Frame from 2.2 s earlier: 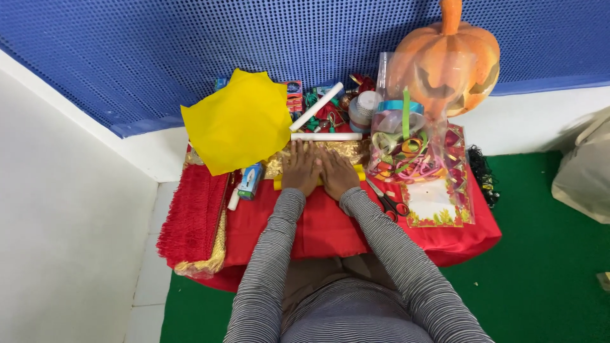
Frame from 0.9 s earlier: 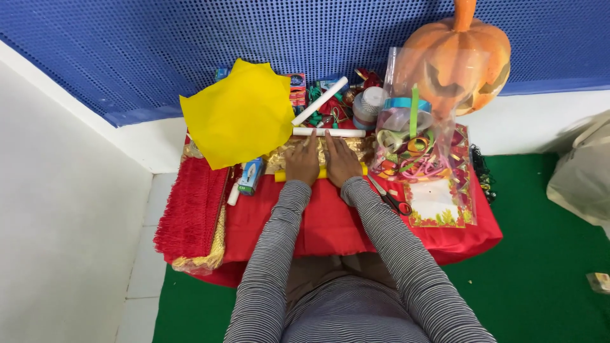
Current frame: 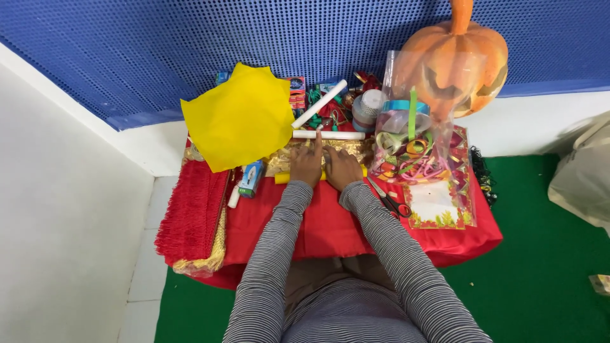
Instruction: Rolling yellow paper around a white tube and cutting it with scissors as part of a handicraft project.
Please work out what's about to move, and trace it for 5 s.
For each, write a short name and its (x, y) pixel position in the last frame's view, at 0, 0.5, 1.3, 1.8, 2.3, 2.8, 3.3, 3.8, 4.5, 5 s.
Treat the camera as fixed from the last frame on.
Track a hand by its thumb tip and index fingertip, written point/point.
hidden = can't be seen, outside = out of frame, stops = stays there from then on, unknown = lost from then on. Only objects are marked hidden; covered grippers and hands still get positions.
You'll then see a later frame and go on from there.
yellow paper roll: (322, 175) (322, 175) (322, 175) (322, 175) (323, 179) (320, 178) (323, 172) (323, 168) (324, 155) (333, 164)
left hand: (315, 157)/(318, 130) (316, 157)/(321, 132) (316, 160)/(325, 142) (318, 162)/(324, 150) (318, 162)/(323, 142) (304, 156)/(301, 130) (325, 179)/(322, 172) (322, 177)/(317, 170) (317, 158)/(322, 155) (329, 165)/(338, 167)
right hand: (327, 160)/(325, 147) (324, 159)/(324, 153) (320, 166)/(330, 169) (321, 169)/(329, 171) (323, 190)/(328, 179) (323, 188)/(326, 177) (326, 181)/(328, 173) (327, 176)/(328, 167) (344, 153)/(340, 142) (339, 161)/(331, 155)

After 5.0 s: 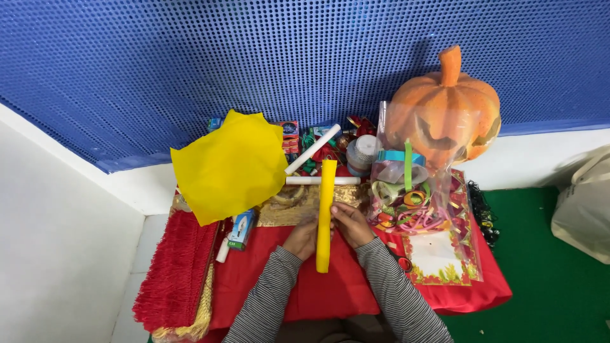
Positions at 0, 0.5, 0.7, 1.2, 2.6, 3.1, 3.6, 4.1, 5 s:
yellow paper roll: (325, 216) (327, 215) (326, 215) (327, 218) (304, 202) (303, 202) (306, 212) (307, 213) (316, 216)
left hand: (321, 212)/(332, 214) (323, 211)/(332, 209) (324, 211)/(333, 213) (331, 217)/(331, 210) (311, 208)/(309, 206) (309, 205)/(309, 205) (305, 207)/(306, 204) (308, 209)/(309, 206) (315, 212)/(321, 212)
right hand: (332, 209)/(324, 202) (329, 208)/(326, 204) (328, 207)/(326, 201) (329, 204)/(330, 205) (313, 225)/(314, 221) (318, 219)/(318, 217) (332, 209)/(338, 201) (421, 222)/(425, 215) (397, 246)/(398, 242)

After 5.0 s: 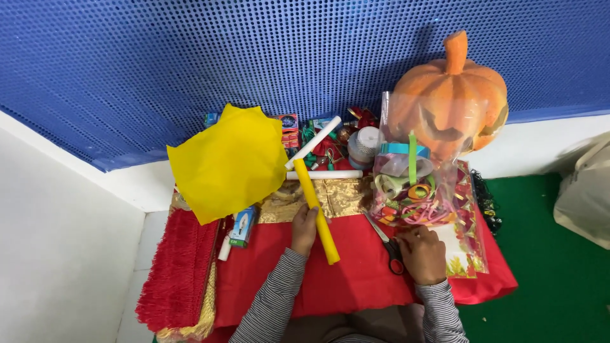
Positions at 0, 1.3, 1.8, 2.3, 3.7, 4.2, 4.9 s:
yellow paper roll: (316, 211) (329, 215) (332, 216) stops
left hand: (315, 206)/(322, 206) (332, 215)/(332, 212) (336, 217)/(334, 211) (340, 220)/(338, 212) (338, 219)/(335, 201) (339, 222)/(337, 205) (339, 221)/(339, 205)
right hand: (399, 239)/(400, 234) (355, 208)/(359, 194) (347, 212)/(351, 208) (343, 213)/(346, 211) (340, 212)/(341, 207) (344, 210)/(347, 201) (344, 213)/(345, 198)

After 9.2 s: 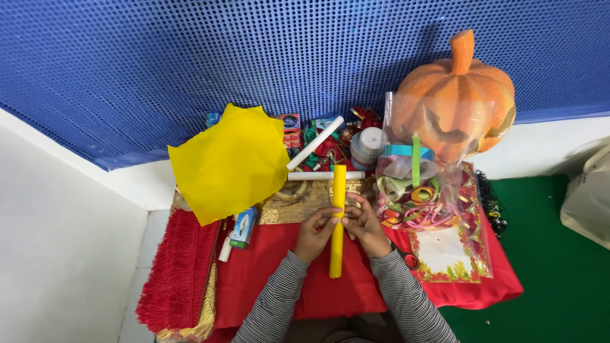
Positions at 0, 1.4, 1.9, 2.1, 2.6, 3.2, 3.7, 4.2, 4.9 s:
yellow paper roll: (337, 220) (327, 215) (319, 206) (319, 205) (323, 208) (315, 210) (311, 209) (312, 209) (305, 206)
left hand: (336, 217)/(341, 207) (320, 208)/(312, 189) (308, 205)/(312, 189) (307, 205)/(312, 190) (313, 200)/(323, 199) (318, 204)/(326, 201) (310, 202)/(321, 197) (313, 204)/(320, 204) (311, 205)/(315, 206)
right hand: (342, 219)/(349, 193) (342, 218)/(344, 193) (335, 227)/(342, 196) (341, 222)/(348, 199) (331, 233)/(337, 218) (325, 242)/(319, 226) (323, 247)/(322, 227) (323, 245)/(328, 243) (332, 240)/(329, 249)

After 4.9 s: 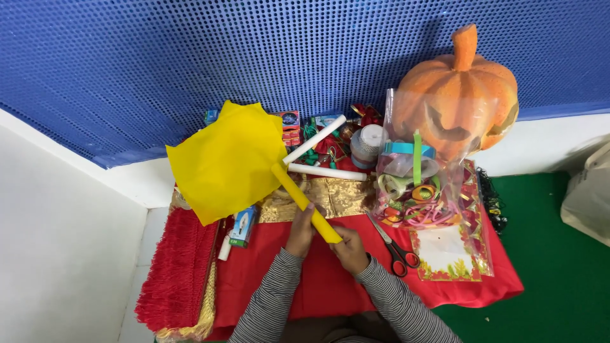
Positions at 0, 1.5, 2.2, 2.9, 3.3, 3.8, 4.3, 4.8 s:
yellow paper roll: (306, 204) (290, 206) (284, 205) (285, 206) (285, 206) (287, 205) (290, 200) (284, 200)
right hand: (333, 238)/(330, 247) (336, 230)/(332, 240) (335, 222)/(337, 216) (339, 224)/(337, 223) (339, 228)/(335, 224) (335, 230)/(332, 232) (326, 233)/(325, 235) (328, 228)/(328, 224)

